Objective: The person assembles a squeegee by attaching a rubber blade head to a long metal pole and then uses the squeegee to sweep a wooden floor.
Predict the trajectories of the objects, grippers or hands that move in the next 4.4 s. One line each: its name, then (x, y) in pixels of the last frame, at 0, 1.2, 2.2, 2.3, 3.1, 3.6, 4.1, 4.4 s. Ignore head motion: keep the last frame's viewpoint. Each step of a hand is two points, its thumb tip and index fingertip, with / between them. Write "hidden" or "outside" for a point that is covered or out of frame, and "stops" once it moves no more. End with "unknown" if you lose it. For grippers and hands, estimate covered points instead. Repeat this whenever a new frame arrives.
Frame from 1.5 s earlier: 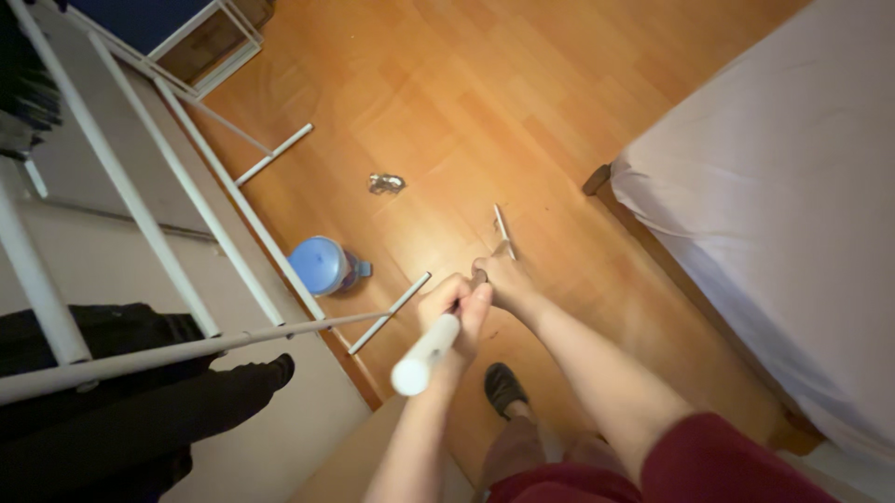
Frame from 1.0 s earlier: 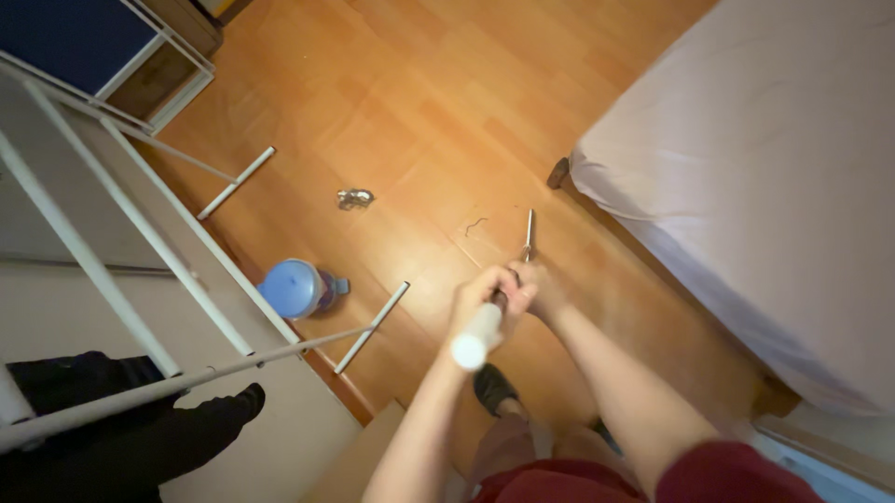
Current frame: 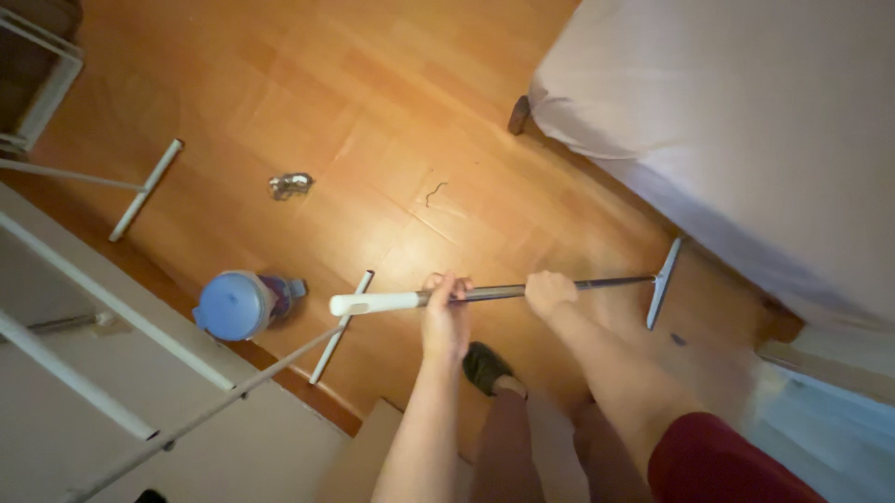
long-handled floor squeegee: (506, 292) (435, 304) (372, 419) (392, 390) (568, 227) (435, 251) (364, 240) (276, 237)
left hand: (446, 273)/(443, 290) (373, 384)/(381, 400) outside (384, 465)/(372, 484) (439, 300)/(438, 282) (465, 230)/(451, 255) (334, 221)/(329, 254) (213, 216)/(216, 253)
right hand: (537, 284)/(538, 290) (448, 278)/(453, 277) (384, 373)/(388, 363) (401, 356)/(401, 341) (532, 241)/(538, 234) (452, 243)/(463, 249) (380, 237)/(394, 242) (301, 232)/(320, 235)

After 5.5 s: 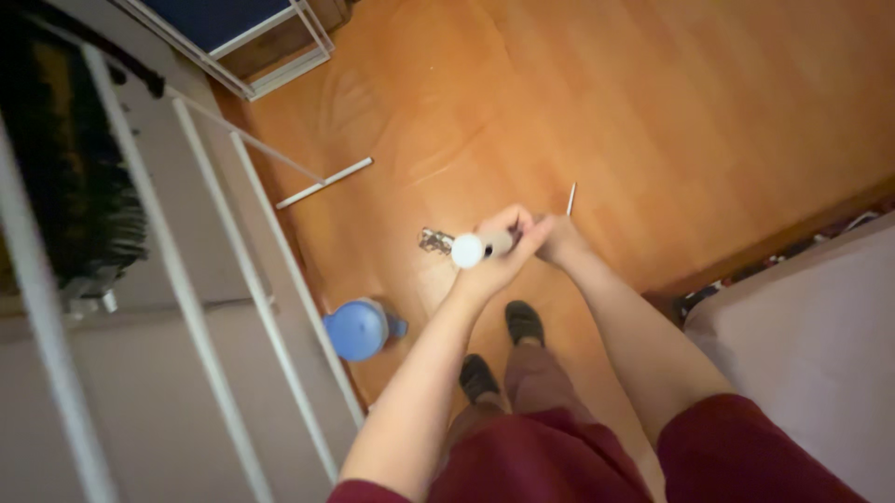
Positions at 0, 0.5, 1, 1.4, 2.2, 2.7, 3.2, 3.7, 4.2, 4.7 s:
long-handled floor squeegee: (509, 238) (445, 263) (378, 302) (486, 213) (579, 192) (648, 132) (763, 178) (770, 172) (698, 204) (722, 211)
left hand: (546, 229)/(526, 243) (431, 252)/(428, 282) (372, 292)/(362, 304) (390, 293)/(386, 284) (409, 302)/(411, 302) (515, 257)/(507, 233) (626, 232)/(630, 218) (635, 221)/(640, 199) (681, 222)/(683, 203) (518, 177)/(514, 174)
right hand: (525, 239)/(533, 236) (449, 259)/(452, 260) (404, 282)/(406, 280) (461, 240)/(466, 235) (532, 211)/(535, 214) (581, 174)/(579, 176) (718, 180)/(693, 190) (747, 152)/(733, 162) (745, 173)/(714, 184) (814, 198)/(779, 205)

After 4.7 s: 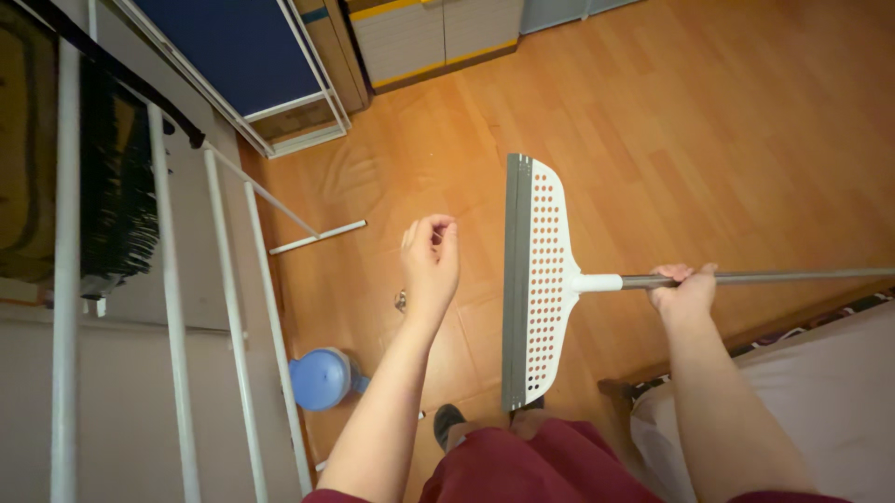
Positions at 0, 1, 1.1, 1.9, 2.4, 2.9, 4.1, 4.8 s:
long-handled floor squeegee: (650, 281) (631, 247) (628, 245) (585, 231) (519, 224) (440, 256) (306, 353) (368, 270)
left hand: (452, 227)/(450, 225) (450, 280)/(454, 281) (442, 292)/(448, 297) (425, 277)/(416, 258) (545, 232)/(519, 206) (463, 245)/(459, 259) (292, 340)/(280, 349) (368, 279)/(356, 268)
right hand: (721, 270)/(692, 274) (706, 256)/(668, 249) (708, 257)/(669, 250) (602, 200)/(605, 202) (514, 274)/(518, 272) (467, 290)/(473, 285) (330, 357)/(334, 346) (364, 317)/(360, 312)

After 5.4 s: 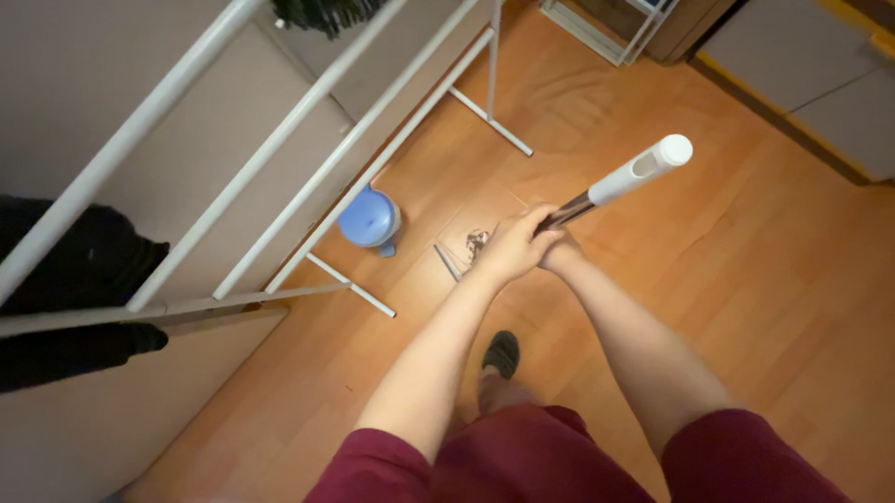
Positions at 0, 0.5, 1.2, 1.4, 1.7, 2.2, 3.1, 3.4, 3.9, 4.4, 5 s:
long-handled floor squeegee: (554, 219) (467, 271) (156, 467) outside outside outside outside outside outside outside outside
left hand: (559, 234)/(558, 211) (408, 309)/(408, 269) (181, 500)/(149, 460) outside outside outside (258, 499)/(261, 487) outside outside outside outside
right hand: (519, 241)/(522, 225) (441, 277)/(451, 282) outside/(117, 498) outside outside outside outside outside outside outside outside

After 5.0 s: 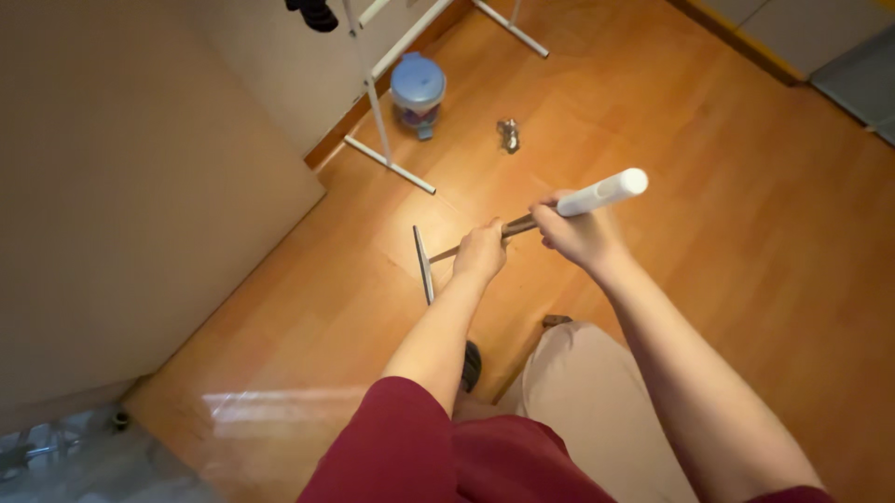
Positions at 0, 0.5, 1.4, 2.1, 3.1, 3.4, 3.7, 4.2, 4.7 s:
long-handled floor squeegee: (515, 228) (400, 300) (429, 315) (573, 226) (545, 250) (636, 243) (682, 278) (785, 393) outside
left hand: (507, 236)/(503, 232) (402, 311)/(395, 302) (425, 327)/(418, 324) (560, 237)/(554, 232) (525, 260)/(520, 255) (610, 252)/(603, 245) (654, 278)/(654, 269) (694, 300)/(698, 290) outside
right hand: (536, 205)/(534, 211) (404, 285)/(403, 289) (436, 297)/(439, 299) (605, 209)/(603, 216) (580, 232)/(579, 238) (688, 235)/(681, 238) (714, 284)/(718, 278) (772, 389)/(776, 382) (786, 489)/(792, 487)

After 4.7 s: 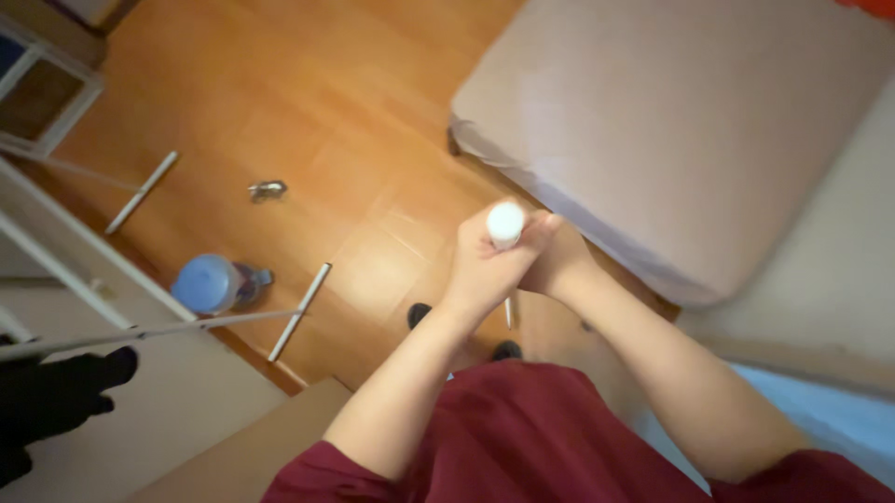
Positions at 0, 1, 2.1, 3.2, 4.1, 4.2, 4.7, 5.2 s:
long-handled floor squeegee: (506, 245) (488, 221) (281, 252) (336, 226) (180, 186) (195, 153) (321, 96) (373, 77)
left hand: (553, 225)/(547, 220) (473, 196)/(461, 215) (229, 239)/(241, 262) (292, 185)/(284, 215) (140, 131)/(132, 157) (157, 115)/(132, 108) (265, 183)/(266, 180) (284, 206)/(289, 204)
right hand: (500, 257)/(504, 243) (497, 232)/(501, 232) (292, 259)/(307, 258) (351, 233)/(366, 240) (213, 201)/(219, 194) (228, 183)/(232, 175) (308, 110)/(321, 114) (354, 97)/(364, 101)

